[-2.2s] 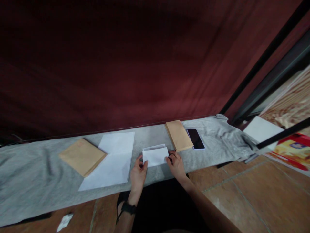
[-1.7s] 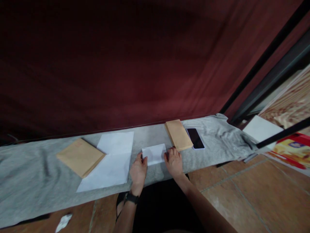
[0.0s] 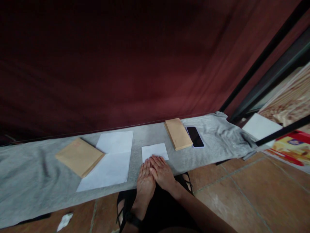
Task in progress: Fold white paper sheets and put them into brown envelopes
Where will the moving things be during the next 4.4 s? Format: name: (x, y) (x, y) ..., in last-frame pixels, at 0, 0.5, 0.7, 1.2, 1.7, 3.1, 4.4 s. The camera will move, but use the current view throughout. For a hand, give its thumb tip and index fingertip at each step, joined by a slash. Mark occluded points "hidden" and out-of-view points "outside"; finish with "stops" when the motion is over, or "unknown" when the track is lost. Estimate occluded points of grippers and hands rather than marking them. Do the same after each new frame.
left hand: (151, 173)/(153, 161) (153, 173)/(149, 162) (150, 174)/(145, 162) (156, 165)/(153, 155) (152, 164)/(152, 155) (153, 159)/(153, 149) (149, 159)/(145, 149)
right hand: (152, 168)/(150, 159) (161, 169)/(161, 157) (165, 168)/(164, 157) (166, 168)/(166, 157) (155, 164)/(153, 155) (154, 156)/(152, 149) (159, 155)/(160, 146)

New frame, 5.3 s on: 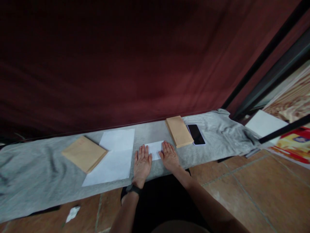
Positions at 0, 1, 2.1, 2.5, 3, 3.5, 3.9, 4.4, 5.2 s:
left hand: (149, 156)/(147, 147) (161, 161)/(157, 151) (154, 165)/(153, 154) (152, 166)/(154, 154) (155, 166)/(151, 155) (159, 169)/(155, 158) (158, 170)/(154, 159) (158, 170)/(154, 159) (161, 162)/(157, 152)
right hand: (160, 152)/(163, 143) (162, 153)/(164, 144) (157, 161)/(156, 151) (156, 167)/(155, 157) (164, 166)/(163, 155) (165, 166)/(163, 156) (163, 164)/(161, 155) (161, 163)/(159, 155) (165, 162)/(164, 152)

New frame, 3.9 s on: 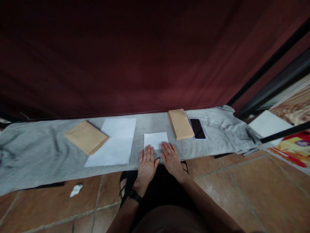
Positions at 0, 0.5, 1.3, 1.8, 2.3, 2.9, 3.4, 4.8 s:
left hand: (157, 159)/(153, 148) (157, 159)/(153, 148) (161, 152)/(157, 142) (157, 147)/(157, 138) (153, 143)/(150, 136) (148, 144)/(146, 137) (147, 143)/(141, 136) (147, 145)/(143, 135)
right hand: (162, 154)/(161, 145) (160, 153)/(159, 145) (165, 152)/(164, 143) (159, 146)/(158, 139) (161, 145)/(162, 137) (164, 146)/(165, 137) (161, 148)/(162, 139) (170, 146)/(170, 139)

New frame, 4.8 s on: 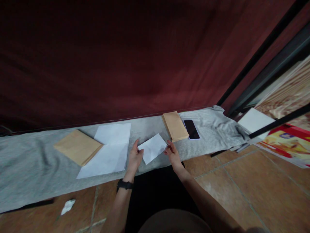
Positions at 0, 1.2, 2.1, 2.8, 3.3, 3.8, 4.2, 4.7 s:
left hand: (143, 150)/(138, 140) (156, 163)/(157, 153) (153, 163)/(150, 153) (155, 155)/(155, 146) (152, 156)/(147, 146) (155, 152)/(152, 143) (154, 152)/(153, 143) (154, 152)/(151, 143)
right hand: (166, 149)/(166, 142) (158, 158)/(155, 151) (163, 159)/(161, 149) (157, 153)/(154, 146) (159, 153)/(158, 144) (161, 152)/(160, 144) (158, 150)/(156, 143) (157, 149)/(156, 142)

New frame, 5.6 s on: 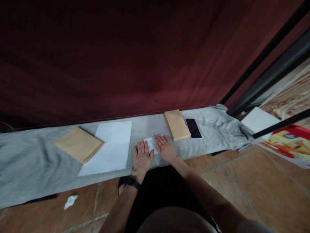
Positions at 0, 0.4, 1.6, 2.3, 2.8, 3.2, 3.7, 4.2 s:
left hand: (152, 151)/(146, 142) (151, 150)/(146, 142) (151, 150)/(146, 142) (152, 151)/(147, 142) (152, 151)/(151, 143) (152, 152)/(151, 143) (149, 152)/(146, 144) (166, 154)/(166, 145)
right hand: (155, 146)/(155, 139) (156, 146)/(156, 138) (159, 142)/(159, 136) (161, 139)/(159, 136) (163, 139)/(159, 136) (161, 154)/(159, 146) (167, 159)/(165, 149) (168, 159)/(165, 149)

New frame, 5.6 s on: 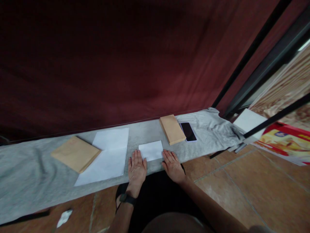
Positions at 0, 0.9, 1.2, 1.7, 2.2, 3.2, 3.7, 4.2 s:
left hand: (144, 160)/(139, 151) (153, 167)/(152, 156) (147, 168)/(145, 157) (153, 161)/(153, 151) (155, 153)/(154, 144) (142, 157)/(137, 151) (146, 155)/(141, 146) (148, 157)/(140, 152)
right hand: (163, 163)/(162, 153) (158, 166)/(156, 156) (160, 165)/(158, 154) (162, 164)/(161, 154) (162, 164)/(161, 154) (161, 164)/(160, 154) (160, 159)/(157, 150) (157, 152)/(154, 158)

